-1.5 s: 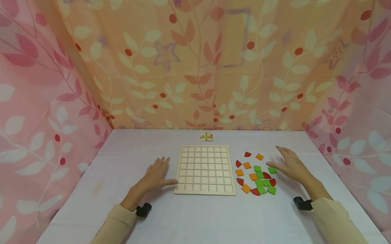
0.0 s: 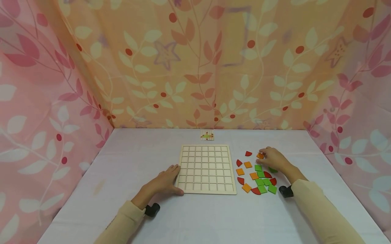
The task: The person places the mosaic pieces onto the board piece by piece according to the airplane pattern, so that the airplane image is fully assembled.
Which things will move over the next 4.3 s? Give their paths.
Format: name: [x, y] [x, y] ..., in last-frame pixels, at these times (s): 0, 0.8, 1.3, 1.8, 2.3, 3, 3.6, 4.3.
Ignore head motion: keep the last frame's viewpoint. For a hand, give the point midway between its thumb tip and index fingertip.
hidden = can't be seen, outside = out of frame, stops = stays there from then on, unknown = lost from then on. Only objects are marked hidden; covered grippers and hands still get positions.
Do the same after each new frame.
orange square tile: [260, 156] [259, 156] [254, 156] [242, 156] [233, 159] [226, 165] stops
right hand: [258, 158] [259, 157] [254, 157] [242, 157] [232, 161] [225, 168] [225, 168] [227, 160]

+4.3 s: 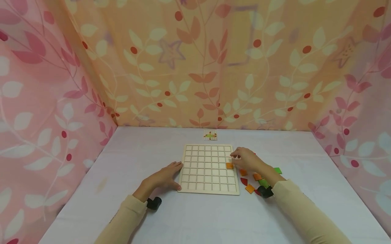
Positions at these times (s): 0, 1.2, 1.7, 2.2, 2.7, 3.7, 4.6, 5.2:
right hand: [231, 160] [253, 156] [251, 159] [255, 159] stops

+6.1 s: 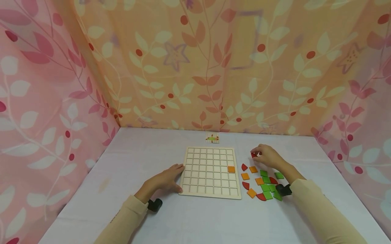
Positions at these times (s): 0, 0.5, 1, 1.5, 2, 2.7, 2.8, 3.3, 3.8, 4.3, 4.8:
red quarter-circle tile: [254, 155] [247, 154] [240, 156] [236, 157] [232, 158] [230, 161] stops
right hand: [251, 157] [245, 156] [238, 158] [233, 159] [230, 161] [227, 163] [227, 164] [230, 160] [235, 160] [241, 165] [242, 169]

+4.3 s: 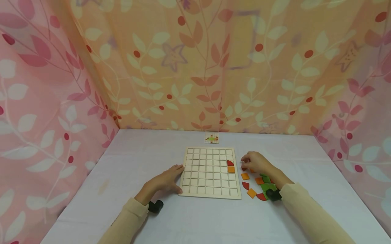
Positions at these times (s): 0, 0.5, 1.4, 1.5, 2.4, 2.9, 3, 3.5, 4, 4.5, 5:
red quarter-circle tile: [244, 167] [244, 165] [243, 165] [243, 164] [243, 163] [242, 164] [242, 164] [243, 162] [243, 162] [243, 161] [245, 159]

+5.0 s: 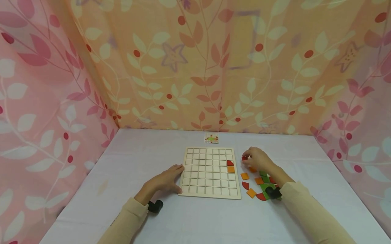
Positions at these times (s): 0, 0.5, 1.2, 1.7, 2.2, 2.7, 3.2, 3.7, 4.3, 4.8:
red quarter-circle tile: [244, 159] [242, 161] [241, 164] [236, 169] [233, 172] [231, 173] stops
right hand: [242, 161] [240, 164] [238, 167] [234, 172] [230, 177] [229, 179] [228, 179] [232, 172] [245, 166] [250, 171]

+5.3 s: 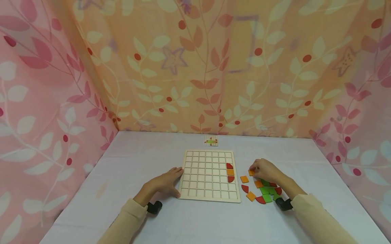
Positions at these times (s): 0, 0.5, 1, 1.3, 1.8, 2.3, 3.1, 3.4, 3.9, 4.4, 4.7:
orange square tile: [252, 172] [251, 172] [251, 172] [251, 172] [251, 172] [251, 172] [246, 168] [239, 168] [228, 169] [223, 171] [223, 172]
right hand: [251, 175] [251, 175] [251, 175] [251, 175] [251, 175] [251, 175] [243, 170] [236, 170] [226, 171] [222, 174] [221, 175]

